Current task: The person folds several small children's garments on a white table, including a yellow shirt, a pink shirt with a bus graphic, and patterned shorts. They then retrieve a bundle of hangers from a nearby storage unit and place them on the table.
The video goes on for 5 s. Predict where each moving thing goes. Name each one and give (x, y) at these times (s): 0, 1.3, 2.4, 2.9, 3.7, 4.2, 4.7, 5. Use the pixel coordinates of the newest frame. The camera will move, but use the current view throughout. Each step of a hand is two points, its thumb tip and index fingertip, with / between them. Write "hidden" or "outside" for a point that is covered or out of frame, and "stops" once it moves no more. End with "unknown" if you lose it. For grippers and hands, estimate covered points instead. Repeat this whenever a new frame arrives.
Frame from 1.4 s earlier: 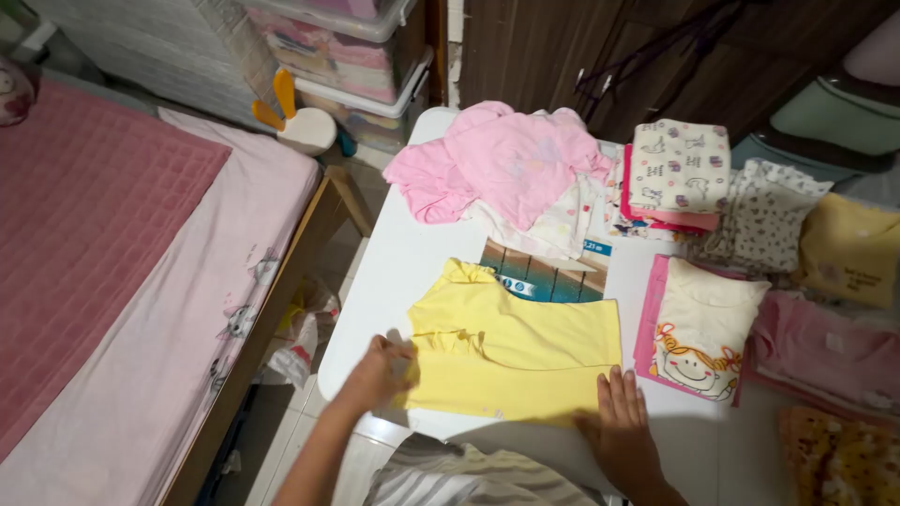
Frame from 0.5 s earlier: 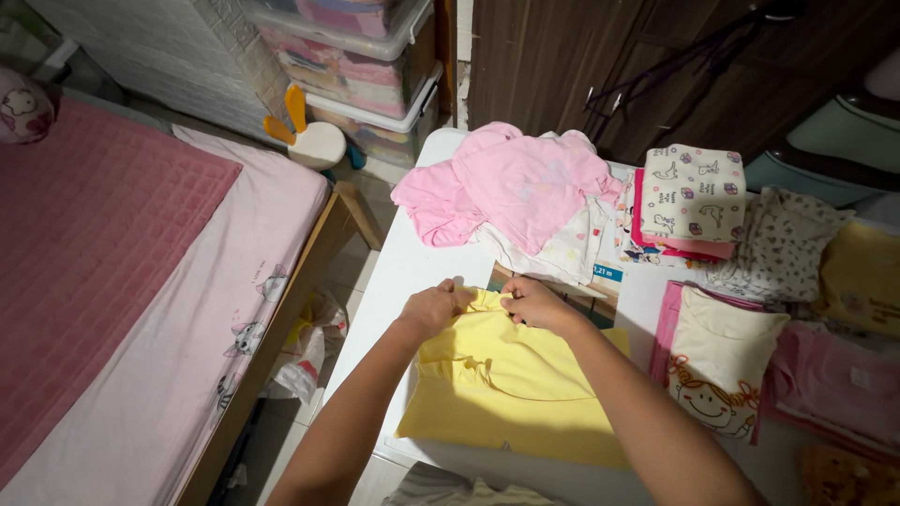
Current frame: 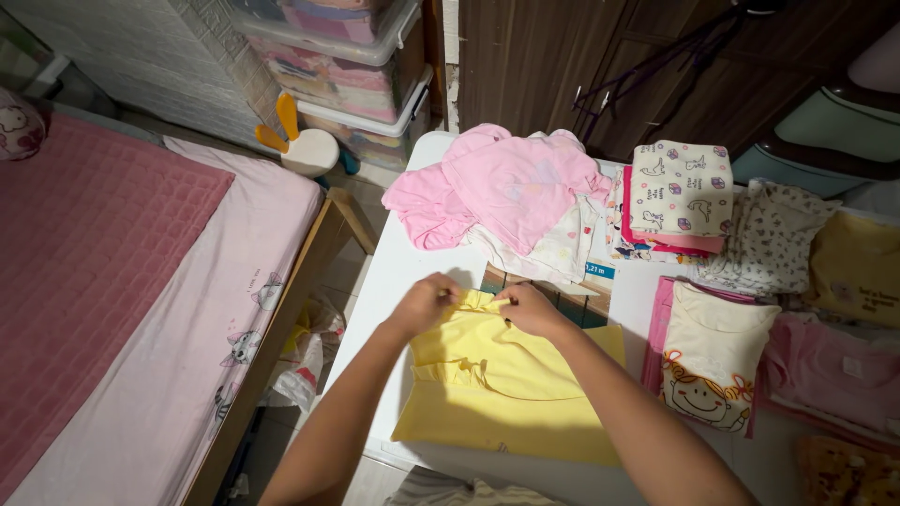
yellow panda shirt: (506, 382) (500, 388) (515, 371) (523, 393) (517, 376) (551, 379) (575, 393) (590, 394)
left hand: (450, 299)/(456, 292) (469, 316)/(469, 306) (440, 308)/(434, 304) (427, 373)/(423, 364) (450, 369)/(423, 332) (496, 397)/(497, 384) (568, 423)/(558, 372) (565, 442)/(559, 375)
right hand: (497, 307)/(495, 302) (500, 317)/(498, 317) (609, 342)/(603, 322) (606, 422)/(610, 405) (566, 381)/(599, 350) (533, 344)/(498, 348) (601, 405)/(600, 379) (557, 428)/(564, 386)

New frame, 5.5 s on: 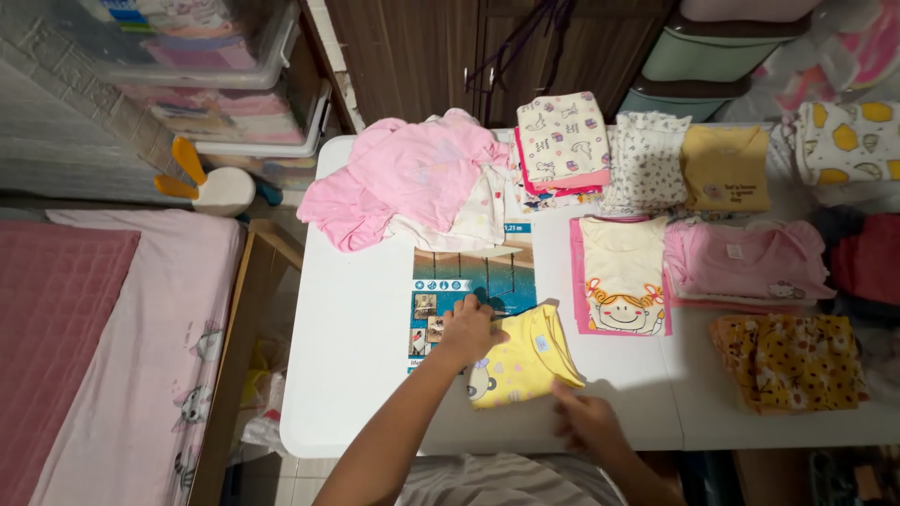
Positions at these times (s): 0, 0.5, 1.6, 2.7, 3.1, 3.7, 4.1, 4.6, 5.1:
yellow panda shirt: (523, 357) (543, 354) (619, 296) (623, 291) (630, 287) (616, 281) stops
pink shirt with bus graphic: (422, 169) (422, 169) (422, 169) (422, 169) (422, 169) (422, 169) (426, 189) (435, 227) (450, 256)
left hand: (503, 337)/(489, 319) (546, 334)/(533, 320) (614, 275)/(610, 268) (641, 272)/(626, 242) (629, 274)/(615, 239) (639, 289)/(622, 253) (452, 243)/(450, 234) (455, 251)/(454, 250) (458, 284)/(462, 294)
right hand: (558, 388)/(562, 416) (586, 359)/(547, 352) (671, 287)/(683, 287) (685, 291)/(693, 290) (687, 298)/(697, 284) (634, 276)/(670, 238) (609, 306)/(612, 288) (488, 284)/(490, 271) (475, 294)/(472, 287)

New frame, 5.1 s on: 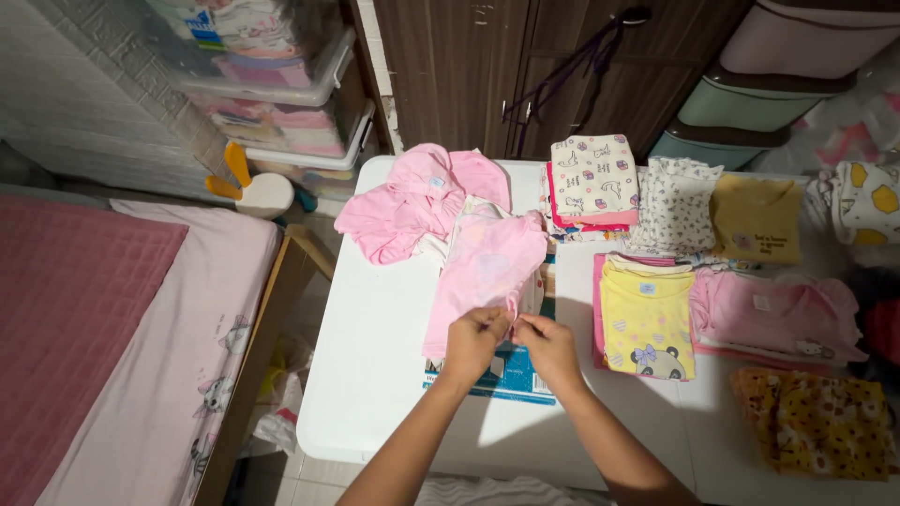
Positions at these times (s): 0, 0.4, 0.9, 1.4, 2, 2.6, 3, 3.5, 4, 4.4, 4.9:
pink shirt with bus graphic: (485, 278) (514, 317) (536, 351) (531, 369) (531, 365) (501, 396) (504, 385) (541, 420) (523, 432) (514, 392) (505, 370)
left hand: (504, 311)/(505, 321) (499, 295)/(503, 306) (522, 344)/(529, 332) (488, 319)/(516, 319) (481, 336)/(484, 337) (403, 412)/(389, 393) (479, 367)/(453, 355) (522, 403)/(538, 402) (480, 375)/(542, 369) (428, 373)/(425, 350) (360, 329)/(360, 310)
right hand: (516, 322)/(512, 314) (550, 304)/(544, 295) (568, 333)/(569, 323) (565, 358)/(569, 339) (587, 319)/(578, 309) (584, 405)/(593, 390) (515, 387)/(517, 370) (548, 406)/(542, 399) (555, 393)/(522, 397) (619, 344)/(589, 337) (641, 306)/(618, 295)

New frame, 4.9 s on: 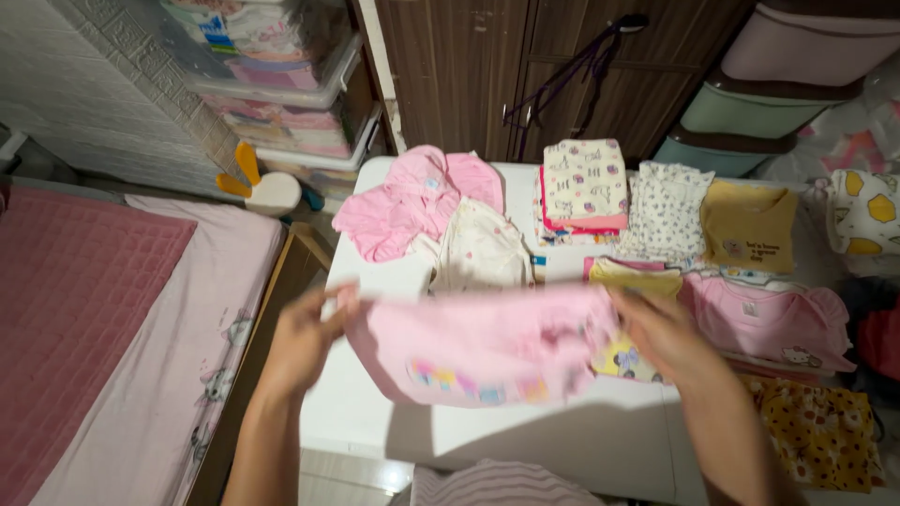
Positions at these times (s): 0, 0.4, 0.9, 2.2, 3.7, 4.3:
pink shirt with bus graphic: (481, 346) (474, 323) (494, 400) (467, 292) (458, 360) (458, 355)
white patterned garment: (481, 247) (481, 247) (489, 258) (469, 217) stops
left hand: (351, 304)/(353, 289) (364, 409)/(364, 387) (423, 346)/(409, 344) (369, 373)/(376, 364) (368, 332)/(353, 330) (456, 404)/(437, 367)
right hand: (622, 298)/(602, 289) (578, 398)/(570, 384) (512, 296)/(535, 293) (579, 367)/(568, 338) (543, 324)/(542, 314) (546, 385)/(540, 364)

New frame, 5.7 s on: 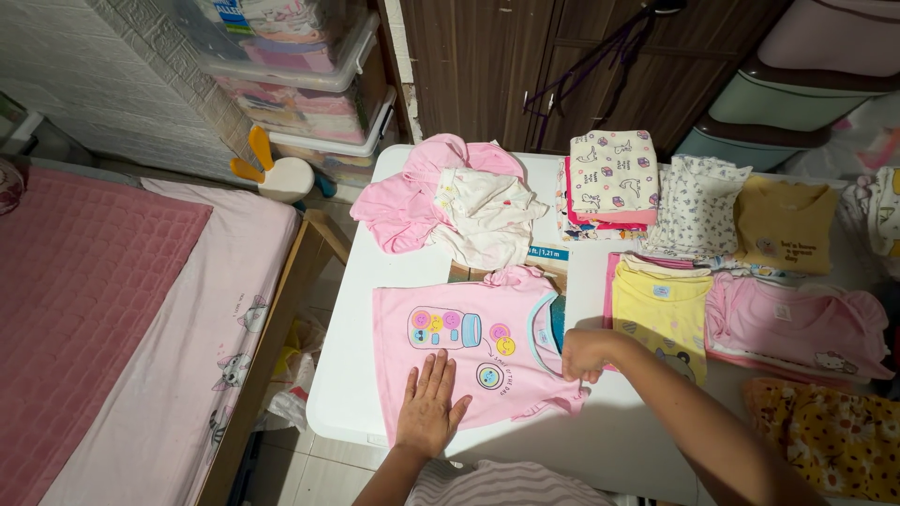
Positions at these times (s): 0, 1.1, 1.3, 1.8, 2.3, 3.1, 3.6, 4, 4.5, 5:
pink shirt with bus graphic: (471, 349) (475, 350) (474, 347) (473, 349) (470, 348) (473, 347) (476, 266) (469, 334) (470, 342) (476, 348)
left hand: (468, 398)/(448, 359) (469, 400)/(450, 361) (469, 398)/(449, 358) (468, 398)/(448, 359) (468, 397)/(448, 357) (382, 317)/(368, 320) (359, 266)/(356, 263) (388, 378)/(394, 366) (399, 384)/(396, 354) (472, 391)/(465, 360)
right hand: (575, 377)/(571, 378) (567, 371)/(568, 355) (585, 384)/(583, 364) (552, 387)/(556, 379) (548, 375)/(554, 366) (544, 293)/(559, 298) (592, 235)/(590, 225) (551, 346)/(566, 320) (555, 337)/(567, 322) (484, 406)/(479, 374)

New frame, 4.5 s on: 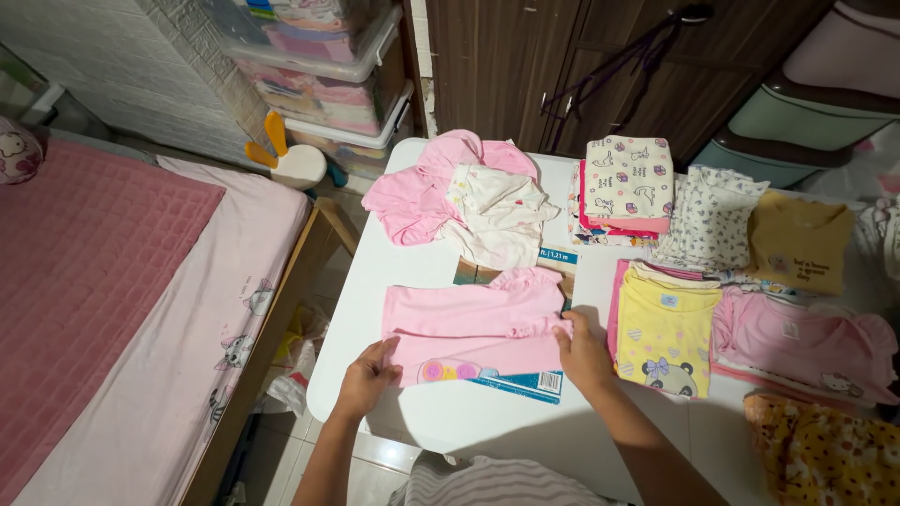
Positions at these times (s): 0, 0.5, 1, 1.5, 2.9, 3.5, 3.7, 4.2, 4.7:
pink shirt with bus graphic: (472, 332) (478, 337) (478, 329) (474, 334) (481, 342) (445, 337) (432, 341) (447, 350) (490, 372)
left hand: (400, 369)/(399, 340) (472, 380)/(467, 349) (448, 376)/(425, 346) (392, 292)/(381, 291) (447, 353)/(428, 322) (492, 314)/(504, 316) (425, 332)/(432, 330) (415, 328)/(408, 306) (470, 376)/(462, 392)
right hand: (557, 332)/(570, 318) (484, 395)/(480, 363) (512, 386)/(527, 338) (542, 276)/(562, 294) (526, 324)/(567, 297) (496, 341)/(494, 336) (502, 329)/(498, 316) (480, 354)/(482, 345) (513, 356)/(523, 370)

